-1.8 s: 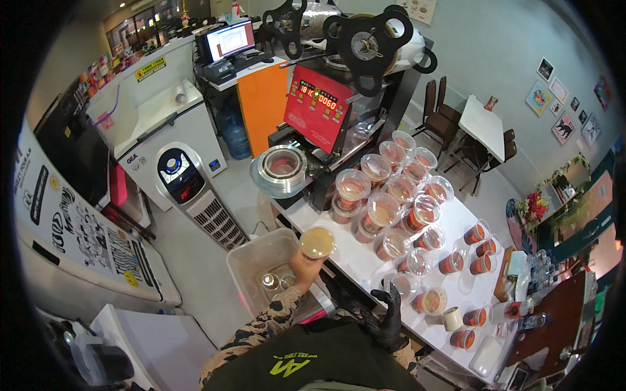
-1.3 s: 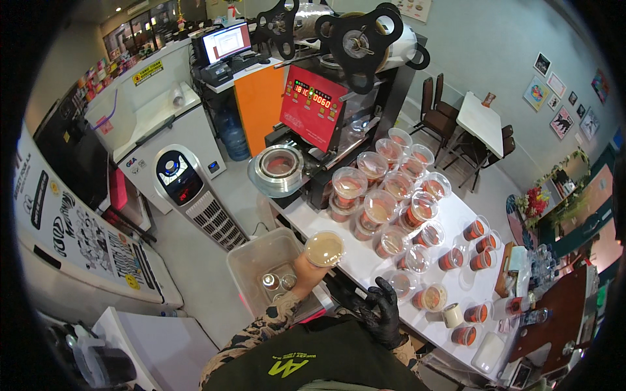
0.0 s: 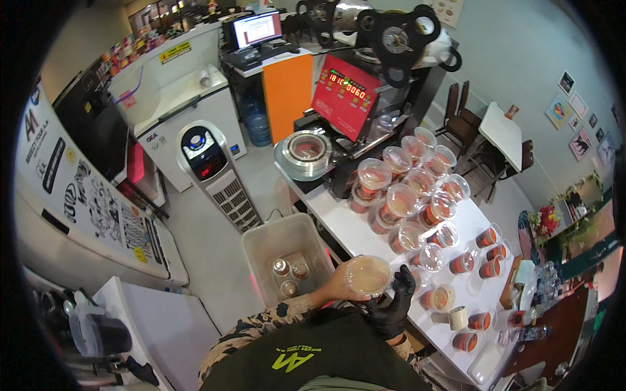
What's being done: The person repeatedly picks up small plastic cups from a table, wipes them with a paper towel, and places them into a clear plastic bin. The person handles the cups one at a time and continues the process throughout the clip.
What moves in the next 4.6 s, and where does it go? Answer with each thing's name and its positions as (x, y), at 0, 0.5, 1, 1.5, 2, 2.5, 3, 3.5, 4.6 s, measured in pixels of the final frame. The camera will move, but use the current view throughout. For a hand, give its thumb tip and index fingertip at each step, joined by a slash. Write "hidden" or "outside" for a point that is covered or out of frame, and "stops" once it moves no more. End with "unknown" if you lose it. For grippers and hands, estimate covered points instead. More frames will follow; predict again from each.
sealed plastic cup with orange label: (368, 277) (329, 257) (289, 264) (290, 267) (298, 265) stops
white strip of sticker labels: hidden (328, 292) (321, 289) (328, 294) (331, 278) (359, 271) (366, 280) stops
left hand: (366, 300)/(371, 263) (338, 268)/(319, 234) (299, 264)/(283, 255) (292, 271)/(284, 270) (338, 248)/(340, 249) (359, 280)/(364, 265) (365, 286)/(372, 275) (371, 284)/(373, 274) (375, 281)/(374, 273)
right hand: (364, 297)/(391, 278) (379, 293)/(380, 282) (371, 306)/(373, 295) (369, 311)/(371, 297) (350, 297)/(359, 276) (367, 282)/(376, 269) (367, 289)/(374, 279) (376, 284)/(382, 279) (381, 284)/(408, 261)

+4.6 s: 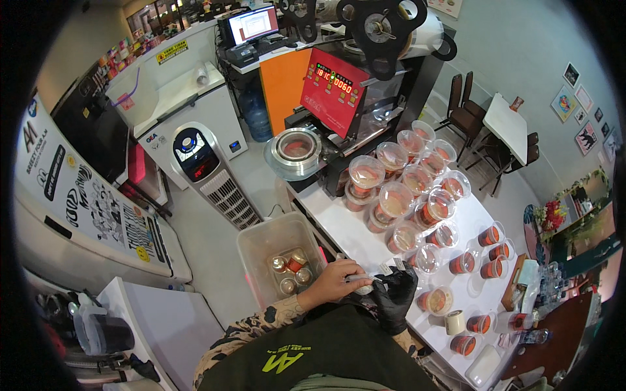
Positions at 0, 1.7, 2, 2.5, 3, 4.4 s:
sealed plastic cup with orange label: (392, 202) (392, 202) (392, 202) (392, 207) (371, 241) (362, 273)
white strip of sticker labels: (360, 281) (372, 284) (355, 279) hidden hidden (345, 303)
left hand: (367, 284)/(366, 275) (377, 292)/(378, 275) (385, 243)/(370, 218) (390, 220)/(381, 203) (372, 251)/(365, 232) (368, 287)/(365, 260)
right hand: (373, 286)/(402, 263) (397, 290)/(435, 268) (409, 287)/(443, 269) (411, 290)/(441, 274) (407, 289)/(435, 271) (403, 286)/(448, 278)

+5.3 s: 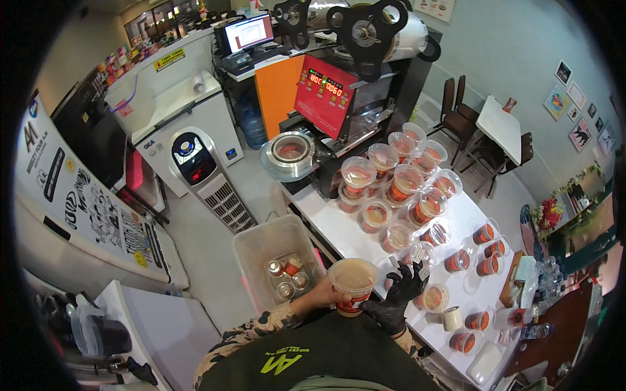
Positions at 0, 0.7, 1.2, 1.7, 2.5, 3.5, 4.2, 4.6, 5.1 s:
sealed plastic cup with orange label: (352, 284) (296, 264) (299, 283) hidden hidden (310, 286) hidden hidden hidden
white strip of sticker labels: hidden (312, 291) (317, 306) (326, 302) hidden hidden (292, 260) (316, 243) (316, 249)
left hand: (349, 297)/(358, 266) (305, 274)/(293, 253) (303, 297)/(296, 284) (300, 271)/(295, 264) (299, 272)/(289, 264) (310, 288)/(300, 286) (346, 238)/(336, 225) (380, 231)/(371, 216) (372, 230)/(364, 218)
right hand: (357, 302)/(405, 266) (367, 295)/(408, 273) (370, 302)/(397, 285) (360, 318)/(393, 294) (355, 320)/(380, 299) (354, 323)/(374, 307) (358, 306)/(380, 289) (373, 306)/(407, 290) (377, 306)/(414, 292)

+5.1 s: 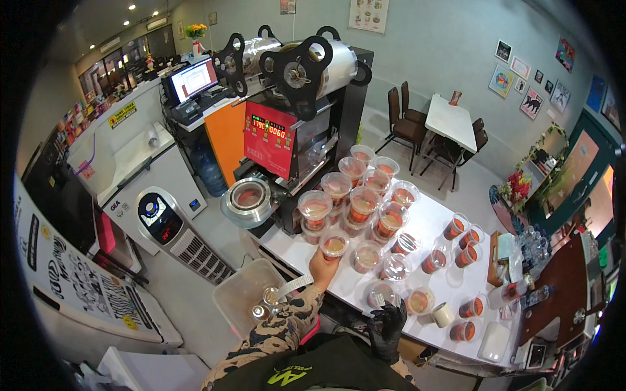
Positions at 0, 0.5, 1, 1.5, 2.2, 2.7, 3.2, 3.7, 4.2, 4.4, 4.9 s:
sealed plastic cup with orange label: (334, 245) (315, 258) (308, 274) (313, 292) (315, 297) (310, 291) (317, 295) (322, 302) (116, 314) (121, 322) (263, 298)
white strip of sticker labels: (294, 284) hidden hidden hidden hidden hidden hidden hidden (203, 310) (177, 320) (235, 350)
left hand: (343, 255)/(332, 245) (323, 265)/(311, 255) (319, 283)/(308, 269) (314, 292)/(315, 273) (311, 303)/(309, 272) (323, 289)/(302, 278) (329, 292)/(307, 284) (333, 302)/(310, 290) (129, 298)/(111, 314) (133, 314)/(104, 318) (271, 302)/(249, 291)
right hand: (366, 324)/(398, 302) (366, 323)/(398, 300) (356, 323)/(383, 296) (347, 315)/(380, 282) (334, 317)/(379, 272) (333, 314)/(349, 285) (327, 314)/(345, 306) (338, 310)/(381, 275) (350, 306)/(375, 278) (342, 308)/(363, 280) (314, 286)/(320, 259)

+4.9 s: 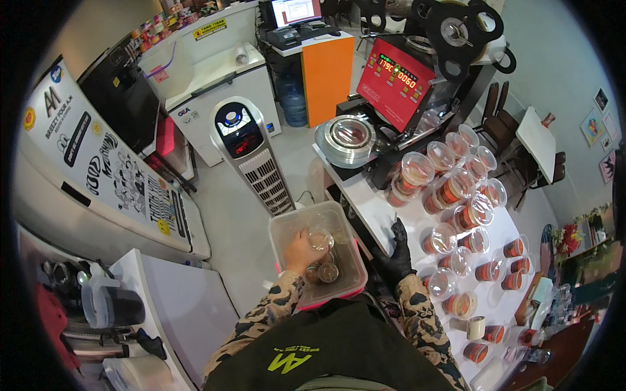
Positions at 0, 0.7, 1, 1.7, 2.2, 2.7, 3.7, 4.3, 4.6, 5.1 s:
sealed plastic cup with orange label: (319, 241) (307, 257) (312, 265) (313, 269) (311, 267) (311, 267) (316, 265) (313, 264) (317, 269) (317, 269)
white strip of sticker labels: (268, 285) (276, 296) (279, 300) (287, 303) (282, 294) (285, 296) hidden (276, 298) stops
left hand: (325, 248)/(306, 230) (309, 257)/(296, 251) (320, 272)/(297, 260) (314, 280)/(302, 276) (325, 277)/(330, 268) (332, 270)/(321, 258) (319, 269)/(314, 254) (319, 268)/(300, 255) (316, 254)/(307, 246) (316, 253)/(305, 249)

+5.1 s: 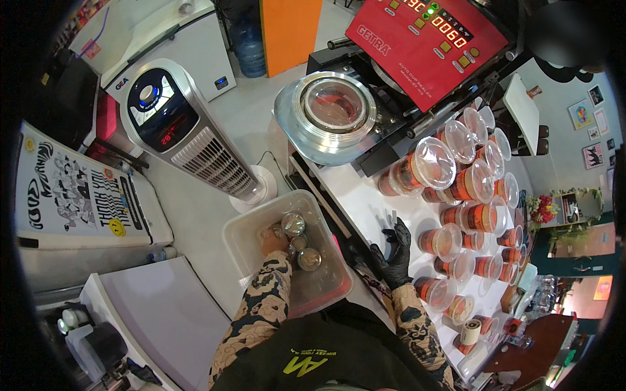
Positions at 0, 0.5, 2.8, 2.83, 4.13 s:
sealed plastic cup with orange label: (428, 165) (428, 165) (428, 165) (428, 165) (383, 225)
left hand: (286, 235)/(272, 230) (298, 272)/(276, 266) (299, 235)/(296, 224) (300, 234)/(296, 226) (380, 224)/(363, 203)
right hand: (371, 248)/(394, 225) (371, 246)/(395, 224) (376, 247)/(392, 228) (377, 246)/(391, 228) (389, 233)/(406, 214)

